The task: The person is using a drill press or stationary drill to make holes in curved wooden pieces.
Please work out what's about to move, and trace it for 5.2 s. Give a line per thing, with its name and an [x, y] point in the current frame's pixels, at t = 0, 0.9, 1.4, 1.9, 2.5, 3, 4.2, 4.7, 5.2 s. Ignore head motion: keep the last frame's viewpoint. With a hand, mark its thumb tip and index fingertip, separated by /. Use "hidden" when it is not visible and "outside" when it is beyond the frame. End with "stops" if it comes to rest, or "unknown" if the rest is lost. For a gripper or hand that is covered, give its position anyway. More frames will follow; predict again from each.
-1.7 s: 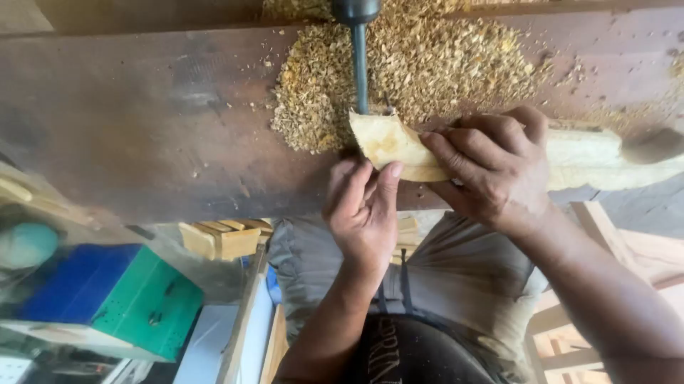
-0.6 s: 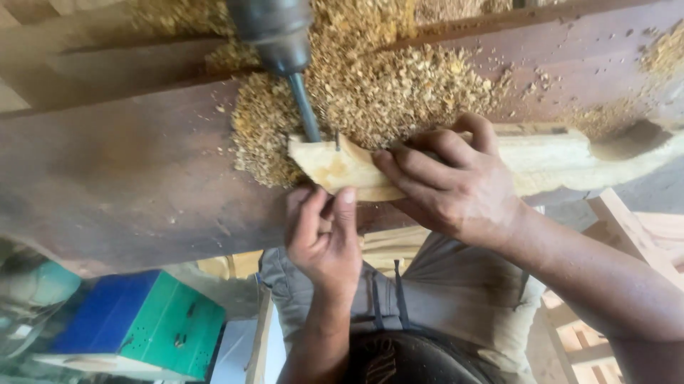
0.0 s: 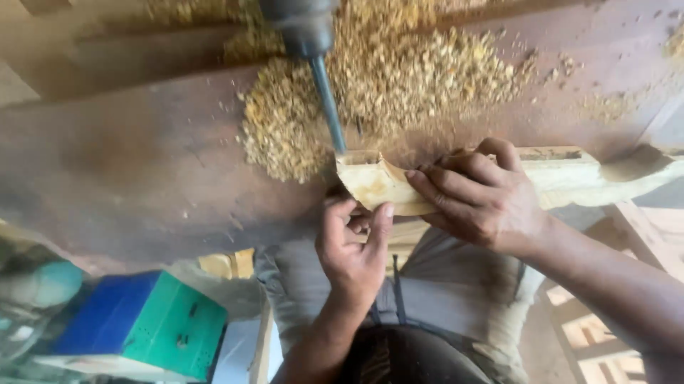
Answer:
pale carved wooden piece with slots: [529, 179] outside outside outside outside outside hidden hidden hidden
left hand: [390, 209]/[368, 201] outside [279, 372]/[270, 359] [335, 370]/[339, 364] outside outside unknown
right hand: [429, 211]/[410, 174] outside outside outside outside outside unknown

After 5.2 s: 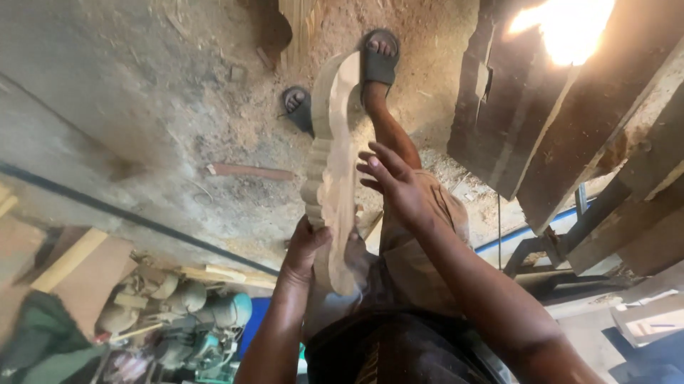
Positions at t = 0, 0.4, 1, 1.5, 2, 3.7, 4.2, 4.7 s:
pale carved wooden piece with slots: [333, 176] [311, 151] outside stops
left hand: [333, 228]/[336, 195] [327, 196]/[309, 162] [345, 80]/[304, 51] [169, 230]/[153, 206] [37, 236]/[40, 221] unknown
right hand: [371, 167]/[369, 152] [381, 180]/[375, 167] [390, 186]/[393, 168] [382, 235]/[390, 225] unknown

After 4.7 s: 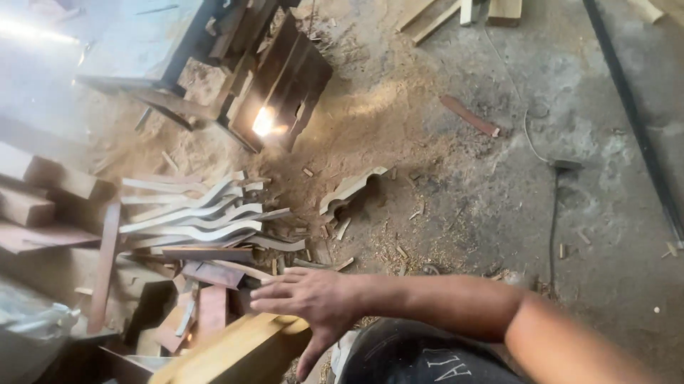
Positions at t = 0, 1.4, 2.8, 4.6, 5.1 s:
yellow curved scalloped wooden piece: [230, 352] outside hidden outside outside
right hand: [314, 377]/[259, 300] outside outside outside outside

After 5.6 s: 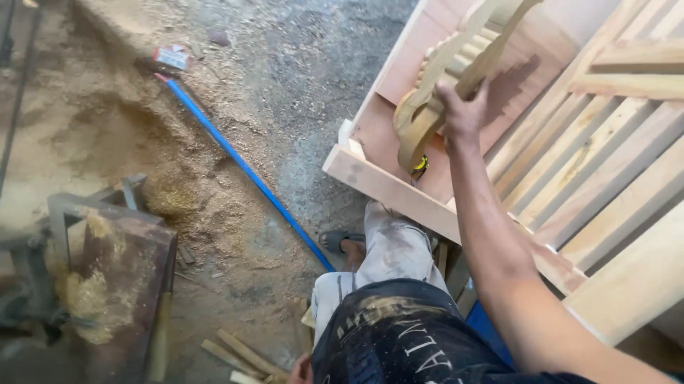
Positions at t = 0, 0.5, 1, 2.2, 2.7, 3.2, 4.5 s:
yellow curved scalloped wooden piece: [470, 80] outside outside [94, 365] [92, 349] [92, 348] [88, 344]
left hand: [316, 365]/[311, 362] outside outside [112, 377]/[80, 369] [116, 346]/[86, 349] stops
right hand: [441, 85]/[477, 66] outside outside [106, 318]/[105, 305] [102, 318]/[94, 308] [101, 316]/[93, 307] [97, 313]/[87, 305]

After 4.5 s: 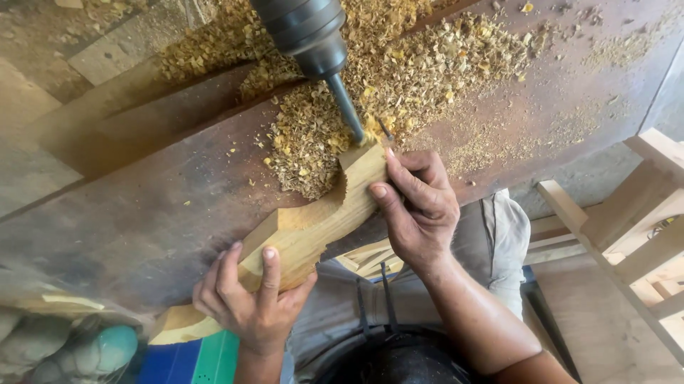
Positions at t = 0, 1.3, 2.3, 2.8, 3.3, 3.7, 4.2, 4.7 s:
left hand: [315, 263]/[273, 249] [310, 265]/[280, 246] [307, 256]/[274, 239] [311, 258]/[283, 244] [312, 262]/[287, 248] [313, 261]/[286, 244] [311, 260]/[284, 241] [309, 259]/[281, 240]
right hand: [372, 188]/[385, 157] [391, 190]/[403, 166] [380, 179]/[391, 152] [387, 188]/[398, 164] [393, 188]/[404, 159] [396, 189]/[409, 160] [395, 186]/[407, 159] [392, 182]/[402, 156]

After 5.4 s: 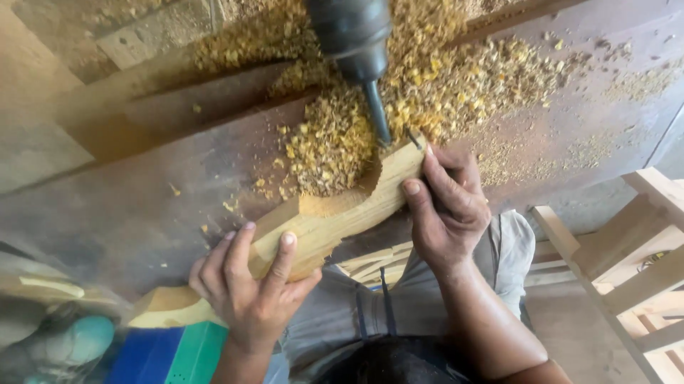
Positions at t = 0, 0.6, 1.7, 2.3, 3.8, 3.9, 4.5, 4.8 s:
yellow curved scalloped wooden piece: [294, 237] [309, 258] [297, 238] [279, 233] [280, 229] [274, 225] [273, 230] [282, 230]
left hand: [318, 262]/[292, 237] [341, 275]/[310, 261] [326, 269]/[295, 245] [306, 262]/[283, 234] [303, 259]/[283, 230] [297, 259]/[277, 233] [296, 264]/[274, 235] [308, 258]/[289, 228]
right hand: [408, 180]/[423, 154] [408, 199]/[419, 174] [414, 177]/[426, 154] [400, 190]/[416, 169] [405, 183]/[421, 160] [399, 186]/[414, 163] [393, 186]/[407, 164] [406, 184]/[420, 160]

